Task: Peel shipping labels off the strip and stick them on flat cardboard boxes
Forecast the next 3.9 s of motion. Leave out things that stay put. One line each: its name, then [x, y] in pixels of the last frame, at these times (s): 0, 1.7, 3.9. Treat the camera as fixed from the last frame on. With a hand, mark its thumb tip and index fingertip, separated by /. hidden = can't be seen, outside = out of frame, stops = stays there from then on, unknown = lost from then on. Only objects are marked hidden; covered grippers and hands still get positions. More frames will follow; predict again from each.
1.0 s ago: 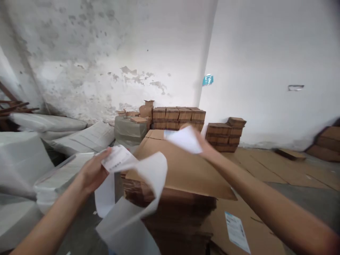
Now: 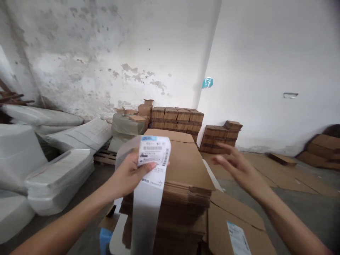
strip of white shipping labels: [149, 181] [143, 179] [143, 173]
white shipping label: [154, 160] [233, 243] hidden
white shipping label: hidden [144, 158] [218, 224]
left hand: [159, 163]/[164, 155] [150, 160]/[153, 152] [152, 164]/[154, 153]
right hand: [218, 162]/[218, 150] [217, 169]/[219, 152] [215, 161]/[215, 153]

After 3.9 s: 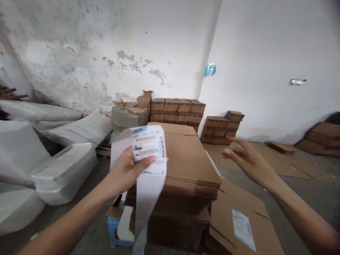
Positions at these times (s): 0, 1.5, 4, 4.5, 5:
strip of white shipping labels: [149, 170] [155, 168] [149, 179] [135, 182] [149, 167]
flat cardboard box: hidden hidden [175, 163] [181, 154] [241, 213]
white shipping label: [149, 149] [246, 216] hidden hidden hidden
white shipping label: hidden [154, 160] [246, 222] [246, 222] hidden
white shipping label: hidden hidden [145, 161] [178, 153] [239, 213]
left hand: [158, 159]/[160, 147] [164, 162]/[167, 151] [123, 144]/[134, 141] [142, 154]/[141, 154] [157, 150]/[155, 140]
right hand: [226, 153]/[225, 144] [233, 157]/[230, 144] [175, 145]/[170, 150] [193, 154]/[194, 152] [245, 168]/[246, 161]

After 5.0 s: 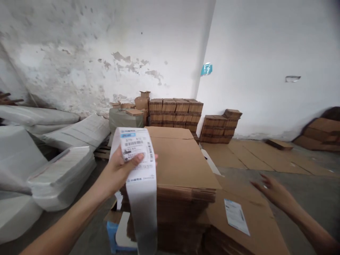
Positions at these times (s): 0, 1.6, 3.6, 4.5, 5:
strip of white shipping labels: [139, 174] [134, 179] [138, 178] [128, 176] [129, 189]
flat cardboard box: [175, 159] [240, 215] hidden hidden hidden
flat cardboard box: hidden hidden [170, 161] [170, 161] [177, 160]
white shipping label: [137, 154] [234, 212] hidden hidden hidden
white shipping label: hidden [130, 155] [241, 225] stops
white shipping label: hidden hidden [135, 161] [174, 139] [175, 163]
left hand: [147, 155]/[146, 143] [132, 152]/[131, 141] [141, 157]/[140, 145] [111, 150]/[116, 151] [133, 162]/[136, 162]
right hand: [242, 169]/[243, 161] [264, 198]/[272, 199] [254, 186]/[253, 182] [173, 137]/[174, 133] [212, 164]/[212, 166]

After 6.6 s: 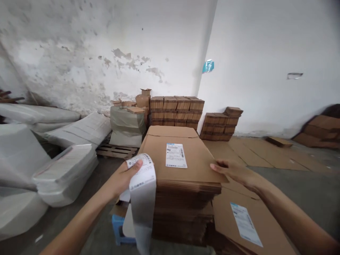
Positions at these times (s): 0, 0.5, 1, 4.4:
strip of white shipping labels: [141, 190] [155, 179] [146, 189] [143, 176]
flat cardboard box: [178, 156] [249, 211] [249, 211] hidden
white shipping label: [176, 155] [244, 218] [244, 218] hidden
white shipping label: hidden [153, 157] [142, 168] hidden
left hand: [145, 159]/[149, 161] [160, 162]/[163, 154] unknown

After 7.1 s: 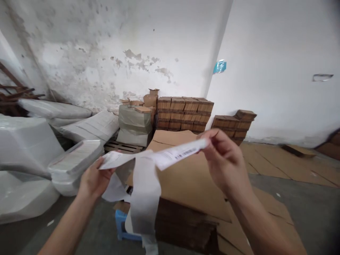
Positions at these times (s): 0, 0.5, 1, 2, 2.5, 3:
strip of white shipping labels: [138, 181] [150, 195] [158, 183] [141, 193] [150, 185] [158, 187]
flat cardboard box: [183, 177] [199, 174] [258, 227] [258, 227] [258, 227] hidden
flat cardboard box: hidden hidden [184, 164] [184, 164] [199, 157] [260, 220]
white shipping label: [180, 153] [195, 174] [258, 233] [258, 233] [258, 233] hidden
white shipping label: hidden hidden [155, 166] [180, 164] [194, 158] [260, 227]
left hand: [114, 159]/[122, 152] [151, 172]/[156, 170] [163, 169]/[165, 160] [143, 170]/[145, 171] [151, 161]/[150, 160] [165, 173]/[167, 163]
right hand: [188, 145]/[183, 147] [224, 173]/[227, 166] [255, 182]/[249, 168] [198, 166]/[203, 163] [243, 174]/[236, 169] [256, 184]/[257, 171]

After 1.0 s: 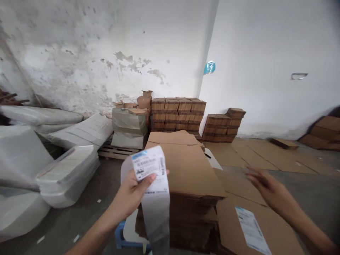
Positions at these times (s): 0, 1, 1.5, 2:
strip of white shipping labels: [153, 188] [137, 200] [145, 191] [153, 193]
flat cardboard box: [181, 166] [181, 166] [193, 157] [254, 215]
white shipping label: [150, 170] [176, 165] [189, 158] [254, 222]
left hand: [158, 173]/[160, 163] [138, 175]/[140, 176] [145, 165]/[145, 164] [160, 177]/[162, 166]
right hand: [247, 178]/[241, 164] [194, 167]/[198, 162] [236, 171]/[229, 167] [248, 180]/[249, 167]

